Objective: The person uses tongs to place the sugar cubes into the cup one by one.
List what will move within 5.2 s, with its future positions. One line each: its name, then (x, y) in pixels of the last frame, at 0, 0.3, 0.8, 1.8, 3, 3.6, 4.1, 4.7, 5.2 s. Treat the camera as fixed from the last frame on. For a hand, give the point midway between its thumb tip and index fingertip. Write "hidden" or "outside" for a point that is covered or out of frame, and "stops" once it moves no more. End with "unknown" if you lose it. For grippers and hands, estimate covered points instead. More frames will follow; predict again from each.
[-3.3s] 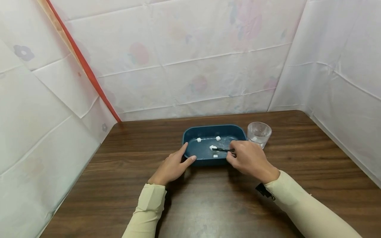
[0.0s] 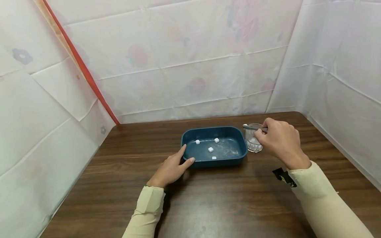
small metal tongs: (255, 128) (258, 128) (260, 131) (260, 133) (259, 133) (258, 131) (258, 129) (253, 126) (242, 131)
white sugar cube: (245, 126) (249, 126) (251, 129) (252, 132) hidden hidden hidden hidden hidden
right hand: (259, 133) (263, 132) (264, 135) (265, 137) (265, 138) (264, 135) (264, 132) (260, 132) (250, 136)

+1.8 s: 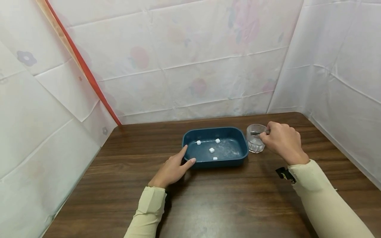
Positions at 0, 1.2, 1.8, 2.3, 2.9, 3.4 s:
small metal tongs: (261, 134) (260, 134) (259, 132) (259, 130) (254, 127) (243, 132)
right hand: (265, 137) (266, 138) (265, 135) (265, 133) (261, 133) (251, 137)

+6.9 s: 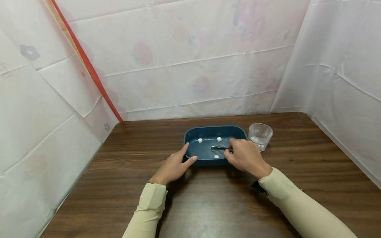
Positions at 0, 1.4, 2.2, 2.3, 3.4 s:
small metal tongs: (223, 148) (223, 149) (222, 149) (223, 148) (234, 137)
white sugar cube: (213, 147) (213, 148) (213, 147) (213, 147) (224, 135)
right hand: (224, 152) (223, 152) (223, 151) (224, 151) (238, 139)

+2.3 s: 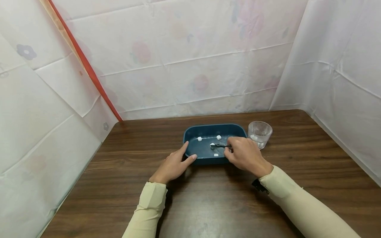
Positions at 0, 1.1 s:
small metal tongs: (222, 146) (233, 135)
white sugar cube: (213, 145) (224, 134)
right hand: (223, 149) (237, 138)

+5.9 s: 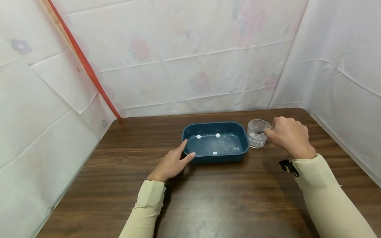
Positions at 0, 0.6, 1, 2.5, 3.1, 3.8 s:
small metal tongs: (264, 131) (264, 130) (263, 127) (245, 127) (240, 132) (236, 135)
right hand: (271, 134) (271, 134) (271, 132) (253, 131) (246, 137) (242, 139)

